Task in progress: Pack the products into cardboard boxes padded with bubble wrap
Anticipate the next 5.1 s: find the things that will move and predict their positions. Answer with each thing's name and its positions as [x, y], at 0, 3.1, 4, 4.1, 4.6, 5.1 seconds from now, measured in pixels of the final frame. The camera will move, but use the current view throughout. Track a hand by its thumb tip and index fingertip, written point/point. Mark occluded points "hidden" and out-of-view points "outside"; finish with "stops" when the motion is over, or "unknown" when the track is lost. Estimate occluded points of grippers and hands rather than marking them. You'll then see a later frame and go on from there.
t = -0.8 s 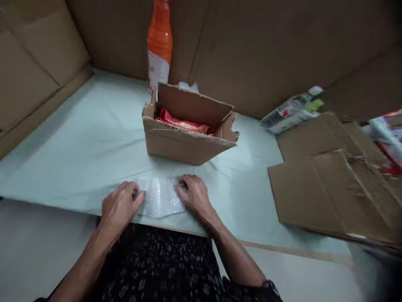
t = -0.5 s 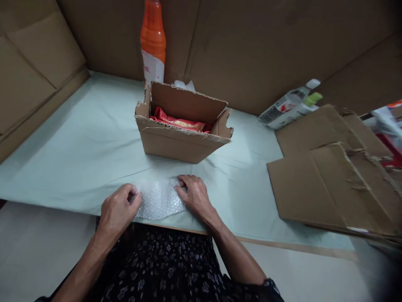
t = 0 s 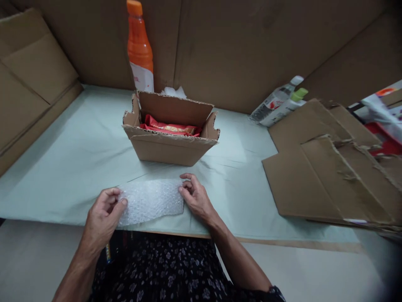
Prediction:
cardboard box with red packets: [171, 133] [171, 133] [174, 127] [174, 128] [151, 123] [133, 130]
bubble wrap sheet: [151, 201] [180, 129] [174, 129] [174, 129] [152, 128] [136, 132]
left hand: [128, 199]/[120, 193] [170, 139]/[165, 133] unknown
right hand: [180, 188]/[178, 180] [198, 142]/[205, 138] [215, 146]/[212, 128] [209, 148]/[206, 128] [189, 148]/[190, 119] [165, 140]/[167, 119]

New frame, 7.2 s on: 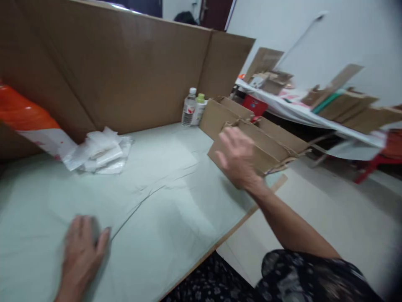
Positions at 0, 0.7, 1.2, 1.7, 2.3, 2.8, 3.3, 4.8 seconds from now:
cardboard box with purple tissue packs: [248, 158] [158, 189] [127, 203] [97, 197] [112, 216] [96, 205] [85, 199] [90, 168]
bubble wrap sheet: hidden hidden hidden hidden [102, 138] [152, 145] [167, 162] [168, 222]
right hand: [215, 154]/[215, 138] [164, 200]/[162, 198] [173, 211]/[170, 198] [153, 197]/[147, 191] [104, 143]/[105, 141] [160, 143]/[162, 149] [151, 193]/[146, 178] [187, 214]/[182, 216]

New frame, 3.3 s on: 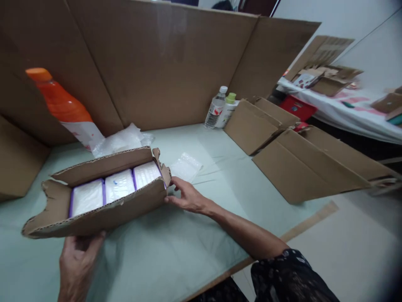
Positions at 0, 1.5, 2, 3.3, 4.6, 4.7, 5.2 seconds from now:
cardboard box with purple tissue packs: [104, 197] [113, 165] [113, 165] [113, 165] [113, 165] [113, 165] [117, 161]
bubble wrap sheet: [187, 168] [182, 240] [176, 223] [172, 220] [168, 242] [168, 243] [175, 157]
right hand: [166, 199]/[163, 181] [209, 250]/[202, 247] [181, 180]/[180, 175] [185, 236]/[178, 225] [175, 248]/[167, 228] [175, 241]/[172, 235] [171, 161]/[170, 161]

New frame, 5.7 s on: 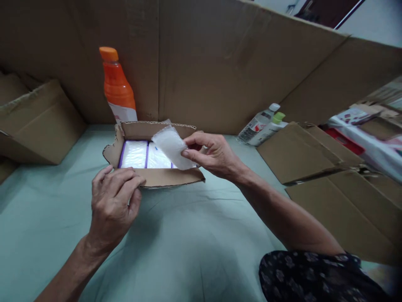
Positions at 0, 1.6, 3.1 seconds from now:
bubble wrap sheet: [173, 148] [174, 157] [163, 157]
left hand: [136, 186]/[144, 181] [169, 150]/[173, 150] [141, 153]/[140, 150]
right hand: [181, 151]/[180, 152] [191, 158]/[186, 160] [198, 153]/[194, 155]

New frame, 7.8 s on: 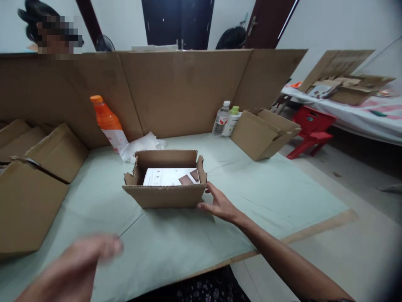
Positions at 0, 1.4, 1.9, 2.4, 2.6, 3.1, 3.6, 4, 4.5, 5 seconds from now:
cardboard box with white carton: [167, 181] [185, 163] [183, 163] [179, 161] [168, 158] [161, 158] stops
bubble wrap sheet: hidden [139, 147] [132, 155] [132, 194] [132, 213] [147, 228] [161, 240] [156, 245] stops
left hand: [106, 227]/[101, 212] [140, 149]/[139, 149] [123, 151]/[122, 151] unknown
right hand: [196, 204]/[196, 180] [199, 182]/[201, 180] [198, 181]/[199, 176] [193, 178]/[196, 173] [187, 176]/[189, 174] [163, 222]/[154, 204] [178, 221]/[172, 219] [172, 203]/[167, 194] [163, 205]/[158, 198] [154, 227]/[144, 222]

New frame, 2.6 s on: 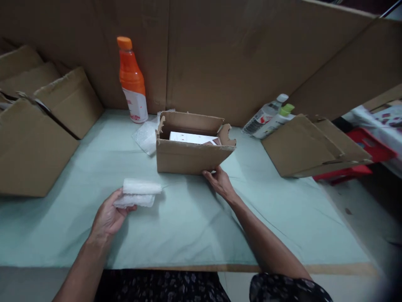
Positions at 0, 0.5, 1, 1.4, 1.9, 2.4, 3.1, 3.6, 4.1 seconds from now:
bubble wrap sheet: [139, 193] [152, 214] [165, 231] [158, 233] [156, 230] [156, 231] [151, 233] [151, 231] [154, 217]
left hand: [125, 190]/[127, 188] [147, 208]/[143, 192] [159, 232]/[152, 210] [150, 246]/[152, 228] [148, 253]/[150, 234] [146, 232]/[150, 220] [154, 202]/[162, 200] [134, 227]/[149, 221] [138, 251]/[145, 238]
right hand: [205, 172]/[208, 170] [170, 214]/[165, 192] [188, 220]/[181, 215] [183, 196]/[180, 185] [172, 194]/[168, 184] [159, 214]/[150, 206] [152, 271]/[147, 253] [176, 271]/[162, 256] [164, 248]/[160, 244]

